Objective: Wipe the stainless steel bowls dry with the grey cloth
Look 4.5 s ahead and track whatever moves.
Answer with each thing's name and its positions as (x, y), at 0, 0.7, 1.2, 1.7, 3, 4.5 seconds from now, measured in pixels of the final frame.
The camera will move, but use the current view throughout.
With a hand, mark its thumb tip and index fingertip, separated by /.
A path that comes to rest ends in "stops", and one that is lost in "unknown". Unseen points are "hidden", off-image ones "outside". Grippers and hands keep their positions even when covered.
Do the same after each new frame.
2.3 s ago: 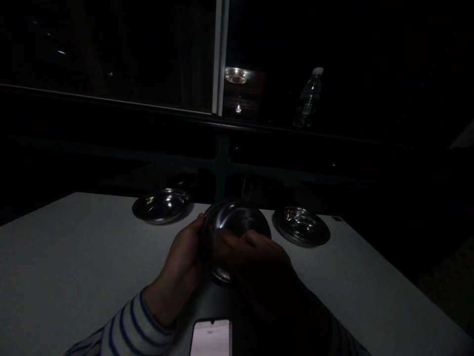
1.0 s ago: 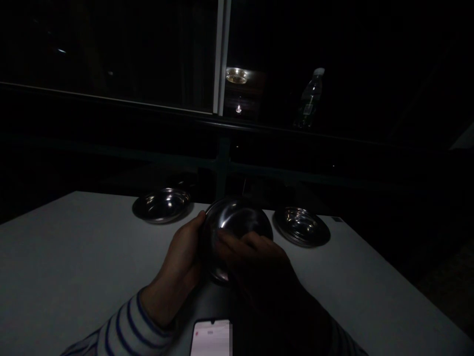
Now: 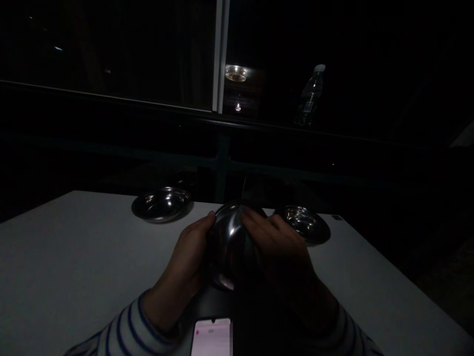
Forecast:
stainless steel bowl: (240, 246) (239, 243) (235, 234) (219, 215) (217, 207) (219, 214)
left hand: (218, 216)/(226, 223) (213, 216)/(221, 221) (203, 214)/(214, 214) (186, 207)/(194, 199) (180, 202)/(187, 191) (183, 206)/(189, 197)
right hand: (241, 241)/(232, 221) (234, 250)/(222, 233) (225, 259)/(214, 240) (224, 265)/(212, 241) (237, 249)/(222, 235) (234, 252)/(221, 237)

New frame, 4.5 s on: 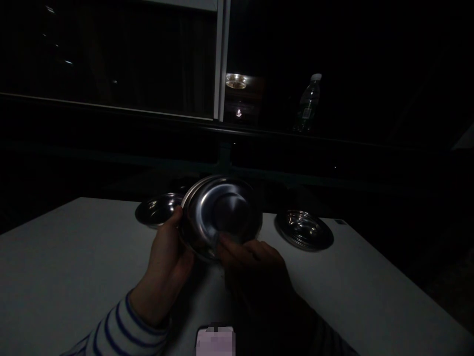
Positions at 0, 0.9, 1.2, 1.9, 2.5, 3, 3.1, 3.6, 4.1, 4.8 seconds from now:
stainless steel bowl: (221, 220) (230, 231) (230, 235) (237, 236) (243, 240) (244, 249) (241, 247) (236, 242) (239, 248) (238, 249)
grey cloth: (224, 243) (227, 241) (228, 240) (262, 225) (223, 239) (252, 227) (246, 230) (212, 247) hidden hidden
left hand: (187, 211)/(192, 203) (199, 215)/(211, 214) (200, 216)/(212, 215) (208, 217)/(215, 217) (213, 218)/(224, 223) (217, 220)/(227, 227) (214, 220)/(225, 225) (210, 219)/(219, 221) (218, 219)/(223, 223) (217, 219)/(223, 222)
right hand: (237, 258)/(223, 242) (240, 250)/(230, 235) (242, 247)/(231, 232) (268, 232)/(259, 217) (238, 252)/(228, 236) (243, 241)/(236, 224) (240, 246)/(229, 231) (231, 256)/(219, 239) (237, 248)/(229, 231) (250, 237)/(241, 220)

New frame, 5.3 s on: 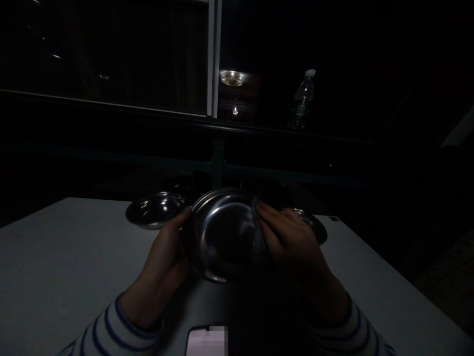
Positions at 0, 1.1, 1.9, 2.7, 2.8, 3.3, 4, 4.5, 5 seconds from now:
stainless steel bowl: (226, 234) (216, 216) (225, 232) (228, 239) (228, 238) (228, 241) (238, 246) (233, 247) (231, 241)
grey cloth: (258, 227) (222, 238) (235, 233) (241, 238) (221, 242) (237, 238) (213, 247) (235, 242) (215, 245)
left hand: (194, 213)/(201, 212) (180, 210)/(185, 204) (192, 217)/(200, 214) (196, 219)/(208, 218) (196, 218)/(208, 218) (199, 219)/(210, 219) (208, 221)/(218, 228) (203, 219)/(214, 222) (201, 220)/(211, 223)
right hand: (263, 223)/(253, 207) (230, 255)/(217, 239) (235, 242)/(227, 230) (239, 239)/(232, 227) (233, 244)/(228, 230) (237, 240)/(230, 226) (225, 252)/(218, 237) (228, 247)/(222, 233) (217, 259)/(212, 235)

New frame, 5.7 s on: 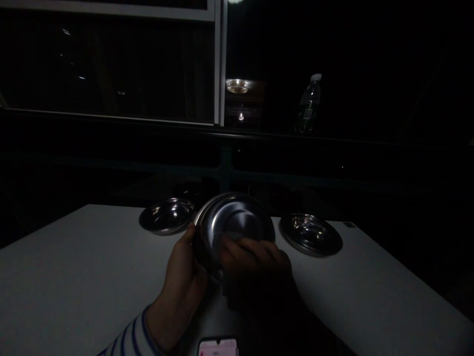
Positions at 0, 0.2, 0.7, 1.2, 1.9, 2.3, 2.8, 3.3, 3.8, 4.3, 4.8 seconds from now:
stainless steel bowl: (234, 237) (228, 231) (233, 234) (226, 225) (227, 227) (225, 226) (228, 228) (232, 231) (233, 228) (237, 237) (237, 242)
grey cloth: (221, 251) (218, 255) (213, 248) (222, 255) (233, 246) (244, 241) (235, 246) (235, 245) (243, 243) (245, 234) (248, 236)
left hand: (199, 227)/(208, 222) (196, 226)/(205, 220) (199, 228)/(204, 222) (194, 222)/(199, 213) (192, 222)/(201, 213) (191, 220)/(199, 214) (193, 222)/(204, 216) (192, 221)/(201, 215) (193, 220)/(202, 213) (200, 221)/(211, 218) (205, 222)/(217, 221)
right hand: (231, 266)/(220, 247) (226, 274)/(213, 254) (223, 281)/(209, 255) (236, 269)/(225, 253) (244, 260)/(235, 242) (241, 260)/(233, 243) (234, 268)/(225, 251) (238, 265)/(228, 246) (244, 263)/(233, 249) (241, 256)/(232, 243) (243, 254)/(235, 242)

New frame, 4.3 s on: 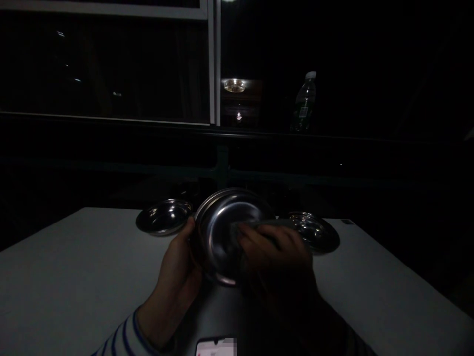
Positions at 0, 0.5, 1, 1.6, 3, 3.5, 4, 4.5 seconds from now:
stainless steel bowl: (235, 237) (234, 242) (238, 246) (244, 248) (232, 240) (242, 247) (230, 228) (225, 227)
grey cloth: (242, 234) (245, 236) (238, 242) (222, 260) (262, 242) (261, 244) (265, 239) (234, 255)
left hand: (196, 222)/(208, 219) (202, 223)/(214, 222) (208, 223)/(220, 226) (212, 223)/(221, 225) (201, 220)/(212, 219) (206, 221)/(218, 222) (197, 220)/(199, 211) (190, 220)/(197, 211)
right hand: (239, 256)/(230, 244) (240, 254)/(233, 242) (246, 248)/(236, 235) (230, 264)/(218, 253) (267, 230)/(255, 212) (269, 227)/(258, 212) (274, 231)/(262, 215) (248, 250)/(236, 234)

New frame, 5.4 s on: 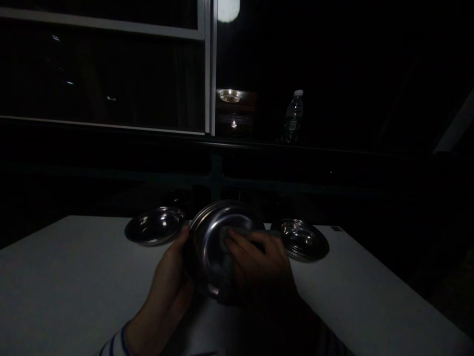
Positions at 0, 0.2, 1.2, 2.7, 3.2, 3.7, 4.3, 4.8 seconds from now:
stainless steel bowl: (225, 251) (221, 246) (223, 251) (218, 234) (216, 235) (212, 234) (229, 250) (231, 252)
grey cloth: (229, 257) (232, 258) (233, 259) (241, 259) (231, 262) (221, 273) (221, 279) (246, 257)
left hand: (190, 230)/(200, 226) (187, 228)/(198, 224) (191, 230)/(204, 229) (179, 228)/(189, 219) (179, 226)/(188, 220) (178, 226)/(189, 219) (198, 231)/(208, 230) (201, 233)/(211, 232)
right hand: (241, 254)/(229, 238) (244, 252)/(232, 236) (235, 255)/(225, 240) (236, 260)/(226, 248) (240, 258)/(228, 242) (239, 259)/(228, 243) (233, 261)/(222, 246) (250, 247)/(237, 231)

